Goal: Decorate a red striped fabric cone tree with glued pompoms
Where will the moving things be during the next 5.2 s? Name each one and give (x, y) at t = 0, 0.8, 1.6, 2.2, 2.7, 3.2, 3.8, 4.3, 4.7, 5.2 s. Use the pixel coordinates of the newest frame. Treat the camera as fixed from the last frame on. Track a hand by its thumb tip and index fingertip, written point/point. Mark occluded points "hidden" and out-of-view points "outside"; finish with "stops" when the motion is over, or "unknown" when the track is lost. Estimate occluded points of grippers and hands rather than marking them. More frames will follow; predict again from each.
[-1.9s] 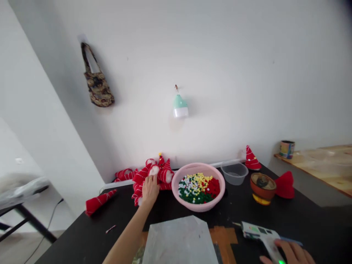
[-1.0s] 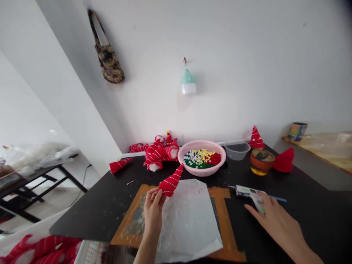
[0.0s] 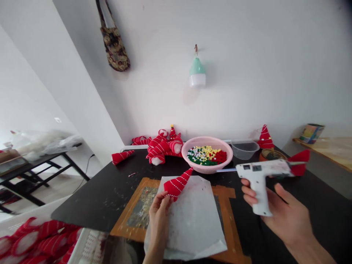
red striped fabric cone tree: (177, 185) (181, 181) (182, 183) (183, 182) (184, 182) (184, 181) (184, 181) (184, 182) (183, 182) (188, 188)
white hot glue gun: (259, 177) (215, 180) (220, 191) (209, 190) (207, 191) (206, 192) (206, 192) (209, 190) (218, 183) (221, 183)
left hand: (169, 194)/(166, 193) (173, 194)/(170, 193) (174, 195)/(172, 194) (179, 197)/(176, 194) (179, 197)/(176, 194) (179, 197)/(177, 194) (179, 197)/(177, 194) (179, 197)/(176, 194) (176, 196)/(174, 194) (178, 204)/(175, 201)
right hand: (274, 183)/(252, 178) (226, 184)/(214, 184) (216, 211)/(214, 205) (204, 199)/(204, 205) (201, 199)/(205, 206) (199, 201)/(204, 205) (200, 201)/(206, 206) (202, 198)/(207, 207) (210, 189)/(212, 200) (213, 188)/(215, 199)

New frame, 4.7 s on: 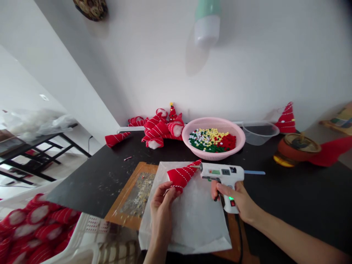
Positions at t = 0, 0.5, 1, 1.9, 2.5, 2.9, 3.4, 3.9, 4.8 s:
red striped fabric cone tree: (181, 176) (185, 184) (185, 185) (184, 186) stops
white hot glue gun: (225, 177) (229, 177) (243, 167) (219, 187) (217, 188) (217, 188) (218, 188) (221, 185) (215, 185)
left hand: (173, 188)/(171, 184) (175, 199)/(173, 191) (168, 189)/(174, 179) (178, 201)/(187, 191) (178, 200)/(187, 191) (179, 200)/(187, 191) (178, 201)/(182, 184) (177, 201)/(185, 190) (176, 205)/(186, 194)
right hand: (216, 184)/(216, 197) (219, 183)/(220, 195) (230, 170)/(228, 177) (212, 199)/(211, 195) (210, 200)/(206, 194) (211, 200)/(206, 191) (212, 199)/(208, 193) (212, 195)/(209, 189) (207, 195)/(203, 185)

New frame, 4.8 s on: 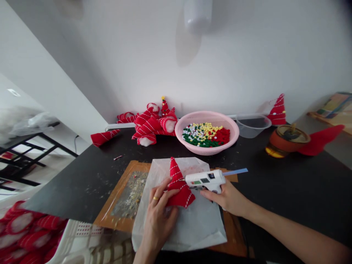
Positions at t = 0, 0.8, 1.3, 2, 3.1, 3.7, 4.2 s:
white hot glue gun: (210, 181) (209, 181) (215, 174) (243, 155) (206, 178) (211, 170) (203, 173)
left hand: (169, 204)/(179, 192) (171, 204)/(180, 193) (171, 204)/(182, 193) (173, 207)/(179, 196) (174, 210)/(180, 198) stops
right hand: (201, 192)/(197, 182) (202, 192)/(197, 182) (203, 183)/(208, 192) (227, 162)/(226, 169) (199, 189)/(194, 179) (201, 180)/(206, 186) (196, 183)/(200, 184)

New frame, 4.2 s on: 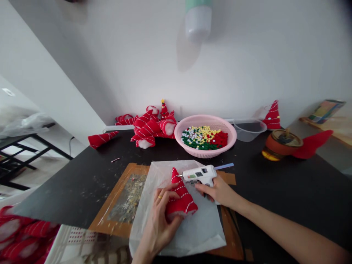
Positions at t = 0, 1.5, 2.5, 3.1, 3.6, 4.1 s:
white hot glue gun: (202, 176) (202, 170) (194, 170) (194, 169) (205, 166) (213, 165)
left hand: (174, 215)/(180, 203) (172, 183)/(176, 181) (170, 182)/(176, 182) (168, 181)/(176, 181) (167, 179)/(173, 176) (170, 214)/(166, 200)
right hand: (195, 186)/(200, 187) (193, 180)/(196, 182) (189, 179)/(187, 175) (188, 179)/(187, 174) (194, 173)/(196, 178) (203, 172)/(204, 177)

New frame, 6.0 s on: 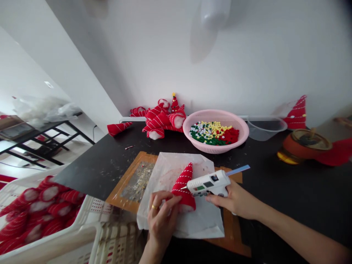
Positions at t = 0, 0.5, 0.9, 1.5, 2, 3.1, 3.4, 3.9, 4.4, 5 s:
red striped fabric cone tree: (184, 189) (184, 188) (184, 188) (184, 187) (184, 188) (177, 186) stops
white hot glue gun: (213, 184) (213, 185) (215, 185) (216, 176) (212, 179) (215, 177) (214, 178) (213, 178) (213, 179) (219, 173)
left hand: (174, 199)/(181, 198) (173, 199)/(180, 199) (173, 199)/(180, 198) (173, 199)/(180, 198) (173, 199)/(180, 198) (162, 194)/(163, 192) (163, 195)/(164, 193) (162, 195)/(164, 193) (162, 196)/(163, 193) (165, 198)/(167, 195)
right hand: (206, 199)/(207, 197) (207, 200)/(202, 194) (210, 201)/(205, 194) (207, 188)/(212, 191) (205, 191)/(200, 186) (207, 190)/(209, 190) (205, 190)/(208, 193) (205, 190)/(209, 192) (206, 191)/(209, 191) (209, 184)/(212, 191)

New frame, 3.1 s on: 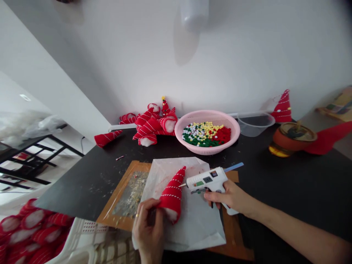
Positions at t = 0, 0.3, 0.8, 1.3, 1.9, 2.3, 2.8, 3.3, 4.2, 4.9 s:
white hot glue gun: (211, 181) (210, 182) (209, 182) (209, 183) (214, 177) (214, 175) (215, 176) (210, 179) (211, 180) (231, 160)
left hand: (157, 206)/(158, 204) (159, 207)/(159, 204) (158, 208)/(159, 204) (158, 208)/(159, 205) (161, 210)/(163, 206) (163, 211)/(165, 208) (164, 212)/(168, 209) (164, 212)/(168, 209) (164, 212)/(168, 209) (166, 213)/(172, 211)
right hand: (203, 196)/(206, 196) (202, 196)/(205, 198) (202, 196)/(206, 197) (203, 198)/(206, 196) (205, 190)/(209, 197) (206, 186)/(209, 189) (206, 189)/(209, 192) (203, 192)/(209, 194) (204, 193)/(210, 196) (223, 167)/(221, 174)

